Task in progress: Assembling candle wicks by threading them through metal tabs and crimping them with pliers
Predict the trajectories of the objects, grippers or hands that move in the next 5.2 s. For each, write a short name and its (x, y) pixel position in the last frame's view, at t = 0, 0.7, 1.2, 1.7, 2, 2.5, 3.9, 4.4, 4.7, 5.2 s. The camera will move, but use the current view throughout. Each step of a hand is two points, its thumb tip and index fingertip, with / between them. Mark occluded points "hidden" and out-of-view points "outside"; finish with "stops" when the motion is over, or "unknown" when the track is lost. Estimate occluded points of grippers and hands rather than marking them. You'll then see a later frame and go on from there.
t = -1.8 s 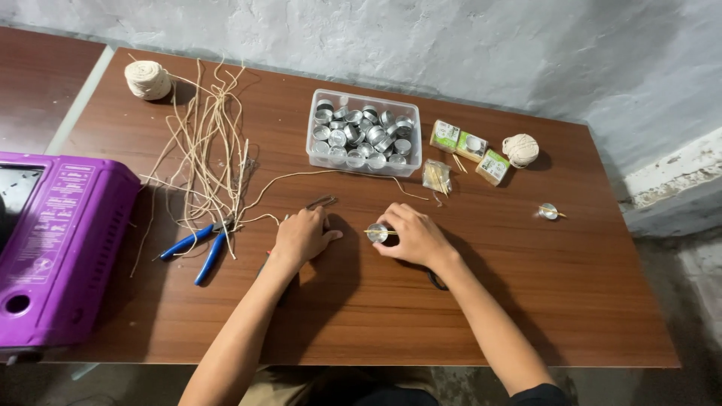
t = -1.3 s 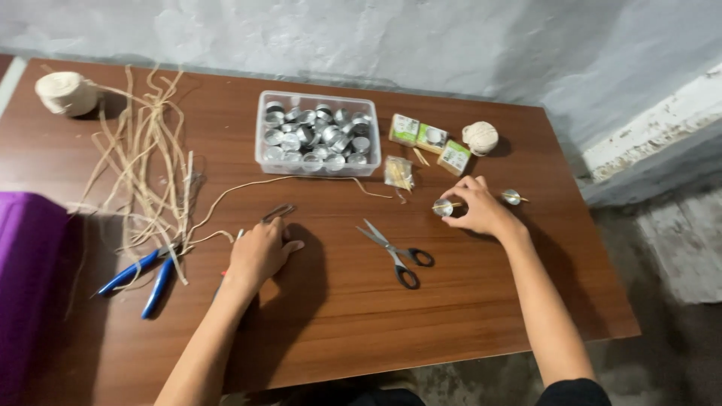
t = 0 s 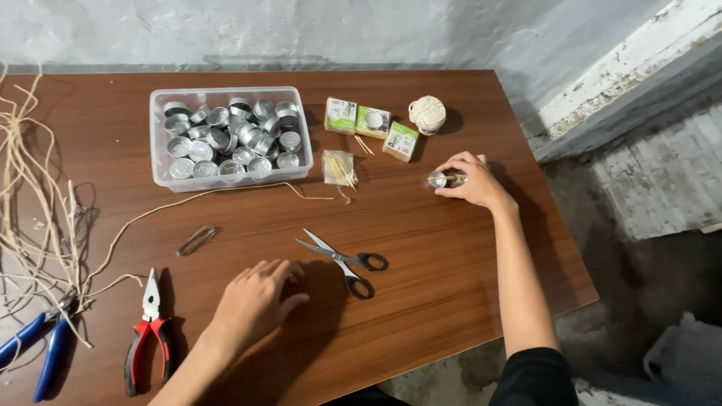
empty metal tealight cup: hidden hidden hidden hidden hidden hidden (272, 238) (257, 278) (250, 277) (250, 273)
left hand: (304, 298)/(296, 277) (322, 298)/(314, 272) (321, 300)/(315, 273) (320, 300)/(313, 275) (315, 306)/(308, 274) (232, 293)/(223, 275) (232, 284)/(215, 268) (251, 299)/(230, 269) (250, 294)/(227, 270) (246, 293)/(225, 271)
right hand: (437, 193)/(437, 174) (439, 194)/(440, 169) (468, 185)/(460, 165) (461, 186)/(453, 166) (455, 191)/(452, 162) (391, 162)/(384, 145) (284, 249)/(278, 246) (272, 289)/(248, 246) (268, 287)/(249, 246) (350, 190)/(362, 186)

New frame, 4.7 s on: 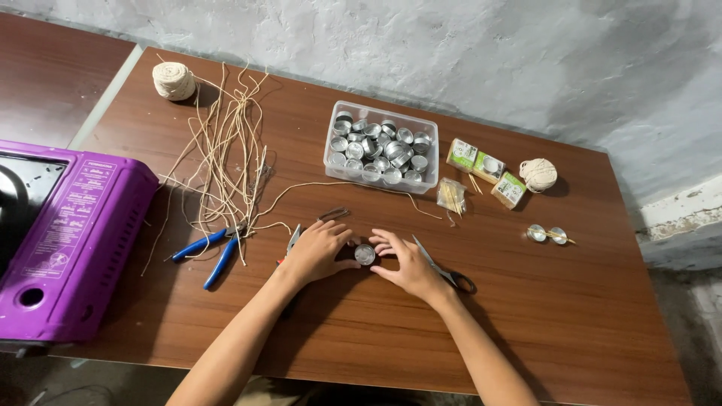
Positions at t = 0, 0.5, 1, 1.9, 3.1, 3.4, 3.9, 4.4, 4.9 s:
wooden toothpick: hidden hidden (456, 207) (445, 236) (422, 239) stops
wooden toothpick: hidden hidden hidden hidden hidden hidden (453, 205) (455, 234) (422, 231)
right hand: (374, 269)/(373, 230) (457, 216)/(468, 217) (456, 221)/(460, 220) (455, 255)/(455, 253) (485, 197)/(486, 198) (453, 224)/(457, 225) (457, 215)/(461, 213) (467, 252)/(466, 254) (424, 245)/(427, 232)

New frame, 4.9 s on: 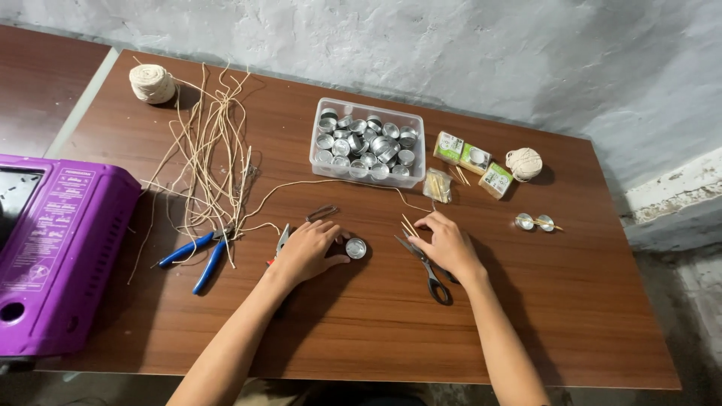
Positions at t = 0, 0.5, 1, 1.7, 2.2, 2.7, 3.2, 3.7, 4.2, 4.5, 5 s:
wooden toothpick: (408, 230) (409, 227) (407, 232) (419, 234) (385, 246) (367, 250) (361, 248) (300, 208) (326, 220) (335, 229) (326, 232)
wooden toothpick: (411, 226) (411, 226) (410, 231) (420, 233) (386, 245) (368, 250) (362, 248) (302, 207) (327, 219) (336, 227) (327, 231)
thin looped wire: (322, 213) (322, 213) (322, 213) (322, 213) (322, 213) (322, 213) (322, 213) (319, 212) (343, 205) (364, 209) (361, 222)
left hand: (348, 262)/(341, 241) (347, 262)/(342, 239) (347, 262)/(342, 240) (348, 261)/(343, 241) (373, 256)/(370, 238) (370, 244)/(368, 238) (368, 240)/(361, 240) (305, 202)/(303, 203) (327, 226)/(327, 218) (335, 231)/(333, 229) (354, 240)/(351, 218)
right hand: (414, 239)/(416, 226) (419, 238)/(417, 234) (421, 240)/(420, 237) (427, 245)/(431, 246) (388, 260)/(387, 263) (371, 259)/(370, 253) (361, 264)/(361, 247) (328, 212)/(322, 201) (352, 208)/(348, 197) (373, 219)/(368, 205) (367, 233)/(363, 220)

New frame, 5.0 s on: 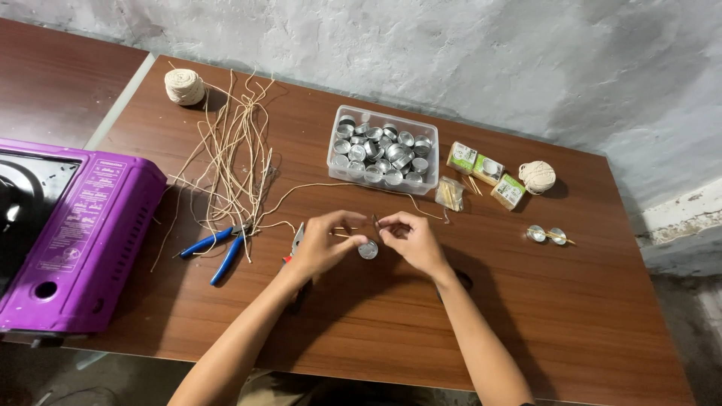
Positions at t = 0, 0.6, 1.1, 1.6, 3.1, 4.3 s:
left hand: (369, 241)/(366, 219) (373, 234)/(373, 227) (371, 232)/(371, 223) (370, 227)/(370, 220) (374, 240)/(380, 247) (371, 239)/(367, 217)
right hand: (381, 235)/(377, 223) (382, 238)/(378, 231) (386, 231)/(385, 229) (369, 240)/(368, 236) (389, 227)/(391, 228) (396, 230)/(397, 232)

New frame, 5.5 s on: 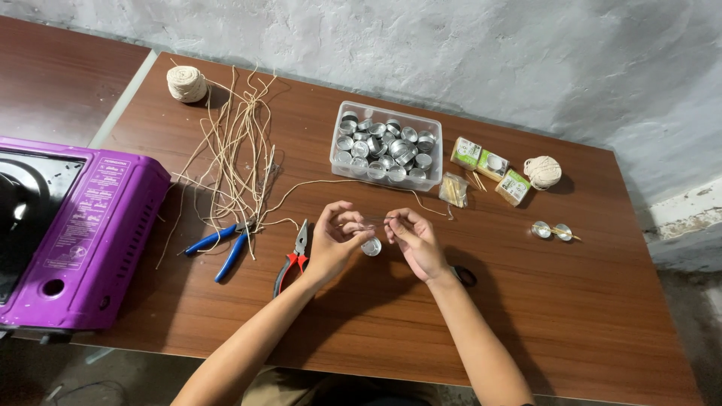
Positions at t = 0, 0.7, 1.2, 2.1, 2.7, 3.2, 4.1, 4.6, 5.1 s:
thin looped wire: (376, 222) (372, 220) (370, 220) (360, 224) (364, 226) (355, 221) (348, 213) (352, 220) (353, 219)
black-handled scissors: (458, 273) (458, 273) (458, 273) (458, 273) (458, 273) (458, 273) (440, 263) (448, 274) (450, 285)
left hand: (374, 233)/(353, 205) (366, 222)/(359, 213) (375, 229)/(368, 216) (363, 222)/(362, 227) (370, 228)/(366, 233) (355, 223)/(354, 226) (344, 214)/(339, 213) (353, 217)/(349, 220) (356, 220)/(349, 225)
right hand: (393, 219)/(390, 218) (386, 222)/(383, 220) (388, 220)/(386, 219) (370, 236)/(368, 227) (380, 232)/(375, 233) (379, 232)/(376, 236) (447, 283)/(453, 266) (452, 298)/(451, 279) (441, 309)/(427, 292)

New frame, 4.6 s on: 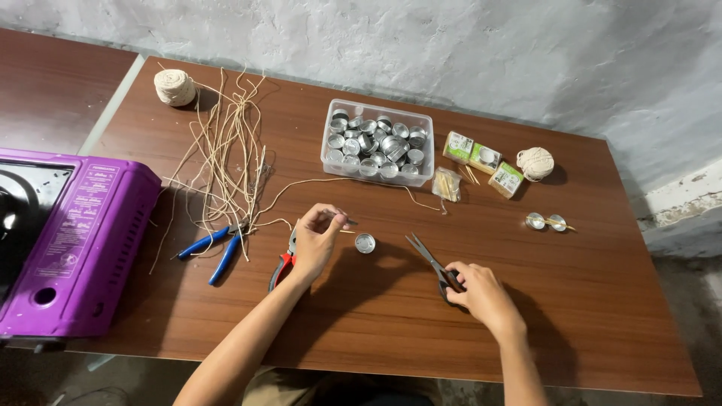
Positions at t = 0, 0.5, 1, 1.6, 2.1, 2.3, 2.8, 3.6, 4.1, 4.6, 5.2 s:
thin looped wire: (343, 218) (344, 216) (348, 222) (352, 223) (352, 222) (353, 223) (355, 225) (354, 228) (343, 217) stops
black-handled scissors: (438, 267) (436, 279) (384, 263) (387, 258) (383, 264) (384, 263) (383, 263) (389, 263) (428, 256) (437, 264) (441, 267)
left hand: (344, 214)/(340, 218) (347, 217)/(341, 223) (350, 222)/(344, 224) (362, 225)/(355, 225) (367, 229)/(359, 227) (366, 229)/(359, 228) (368, 231)/(361, 229) (369, 233)/(360, 230) (345, 213)/(338, 216) stops
right hand: (447, 292)/(446, 274) (436, 304)/(421, 287) (406, 286)/(363, 271) (377, 277)/(370, 262) (373, 280)/(368, 269) (374, 278)/(369, 270) (374, 277)/(367, 269) (379, 279)/(373, 271) (426, 273)/(433, 257) (450, 284)/(445, 265) (353, 220)/(350, 217)

